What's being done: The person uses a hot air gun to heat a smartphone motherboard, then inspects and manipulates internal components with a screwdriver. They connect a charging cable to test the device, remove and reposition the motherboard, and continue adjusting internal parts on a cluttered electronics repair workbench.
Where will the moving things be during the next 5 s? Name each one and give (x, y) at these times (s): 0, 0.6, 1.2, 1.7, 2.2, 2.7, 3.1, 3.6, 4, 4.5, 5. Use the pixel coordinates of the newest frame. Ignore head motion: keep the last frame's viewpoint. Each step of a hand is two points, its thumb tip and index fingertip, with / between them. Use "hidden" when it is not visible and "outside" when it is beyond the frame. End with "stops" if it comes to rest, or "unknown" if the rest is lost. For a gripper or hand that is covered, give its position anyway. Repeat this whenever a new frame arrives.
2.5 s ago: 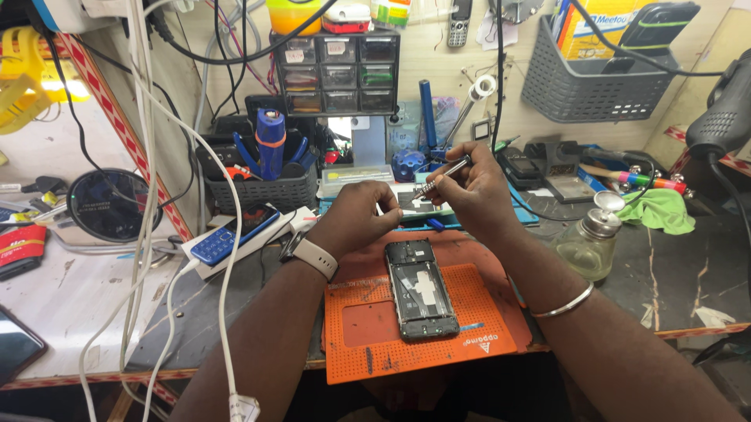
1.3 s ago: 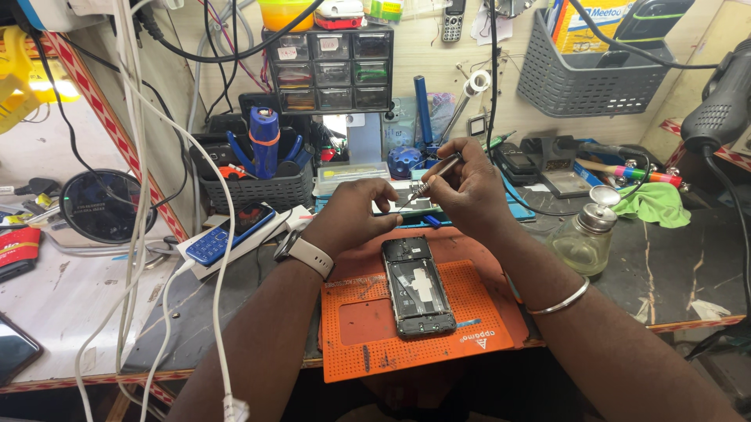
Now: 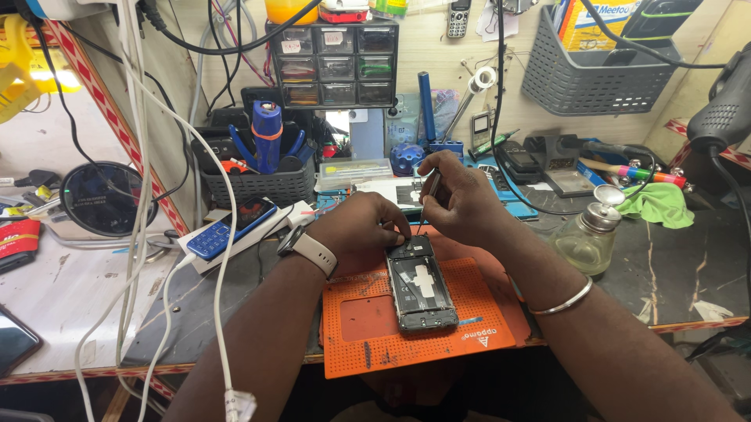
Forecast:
silver precision screwdriver: (428, 197) (427, 199) (423, 199) (423, 201) (419, 199) (417, 199) (419, 197) (426, 188) (440, 170) (433, 172) (432, 167)
right hand: (426, 199)/(425, 174) (426, 202)/(423, 174) (418, 206)/(409, 166) (413, 202)/(408, 171) (413, 201)/(405, 167) (406, 209)/(397, 172) (410, 205)/(404, 171) (415, 199)/(418, 161) (430, 172)/(439, 138) (424, 176)/(436, 141) (420, 176)/(431, 139)

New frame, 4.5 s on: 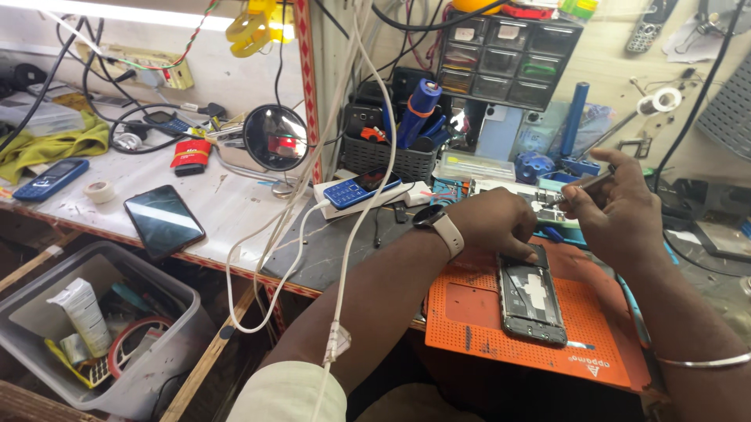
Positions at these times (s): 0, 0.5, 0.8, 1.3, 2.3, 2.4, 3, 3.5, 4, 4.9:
silver precision screwdriver: (582, 188) (583, 182) (571, 190) (565, 193) (563, 197) (562, 198) (568, 193) (585, 190) (592, 189) (580, 201)
left hand: (529, 261)/(517, 244) (527, 257)/(514, 240) (527, 256)/(512, 241) (467, 160)/(439, 159) (384, 135)/(355, 134) (385, 136)/(354, 136) (465, 179)/(465, 174) (519, 204)/(493, 206) (500, 201)/(482, 201) (476, 192)/(470, 187)
right hand: (571, 189)/(597, 155) (567, 188)/(591, 152) (563, 192)/(587, 156) (558, 196)/(578, 160) (556, 201)/(577, 166) (556, 201)/(577, 166) (564, 195)/(585, 160) (580, 188)/(609, 156) (587, 192)/(607, 175) (578, 201)/(596, 175)

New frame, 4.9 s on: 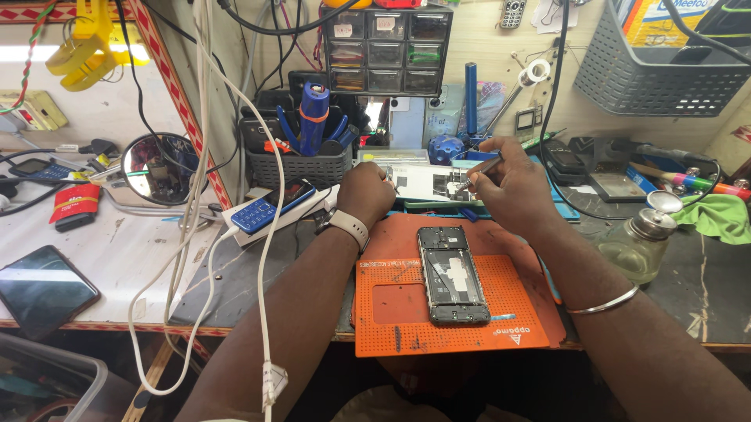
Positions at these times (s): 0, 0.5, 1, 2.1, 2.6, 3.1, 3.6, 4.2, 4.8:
silver precision screwdriver: (476, 175) (477, 173) (474, 174) (514, 149) (501, 178) (509, 170) stops
white phone midframe with black cutouts: (429, 184) (429, 184) (435, 180) (433, 159) (427, 151) (422, 145) (422, 143) (453, 169) (456, 171)
pale green phone back cover: (432, 204) (432, 204) (432, 204) (432, 204) (452, 194) (456, 187) (459, 185) (472, 197) (472, 197)
left hand: (390, 183)/(384, 179) (392, 182)/(383, 182) (397, 185)/(386, 185) (390, 175)/(387, 187) (387, 167)/(383, 171) (383, 163)/(377, 165) (383, 163)/(378, 165) (411, 184)/(400, 168) (412, 187)/(410, 183)
right hand: (474, 175)/(484, 149) (473, 177)/(484, 150) (474, 175)/(480, 149) (511, 150)/(553, 106) (479, 189)/(509, 179) (499, 179)/(504, 173) (505, 177)/(509, 165) (488, 170)/(502, 168) (488, 170)/(503, 183)

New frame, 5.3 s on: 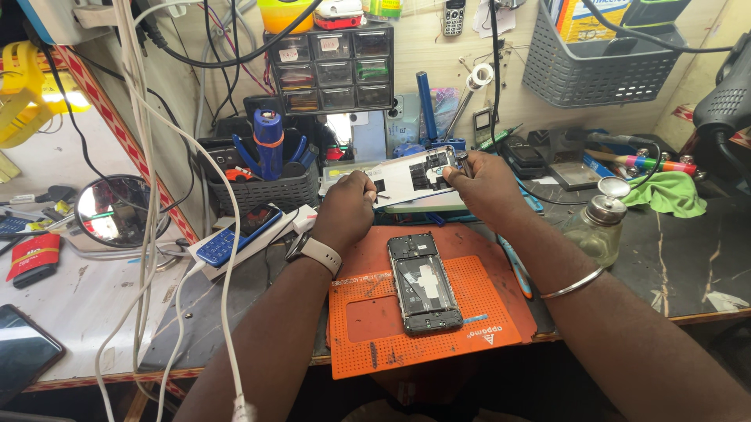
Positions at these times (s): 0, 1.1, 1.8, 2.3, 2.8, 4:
silver precision screwdriver: (465, 168) (487, 156) (484, 156) (458, 171) (457, 172) (450, 177)
white phone midframe with black cutouts: (411, 177) (435, 164) (423, 160) (409, 180) (408, 183) (404, 192)
left hand: (372, 193)/(369, 192) (369, 174)/(363, 171) (367, 160)/(366, 173) (378, 178)/(382, 178) (373, 175)/(379, 177) (367, 175)/(373, 180)
right hand: (443, 172)/(444, 177) (468, 161)/(472, 166) (462, 156)/(462, 163) (436, 181)/(450, 152) (433, 180)/(449, 163) (432, 193)/(434, 171)

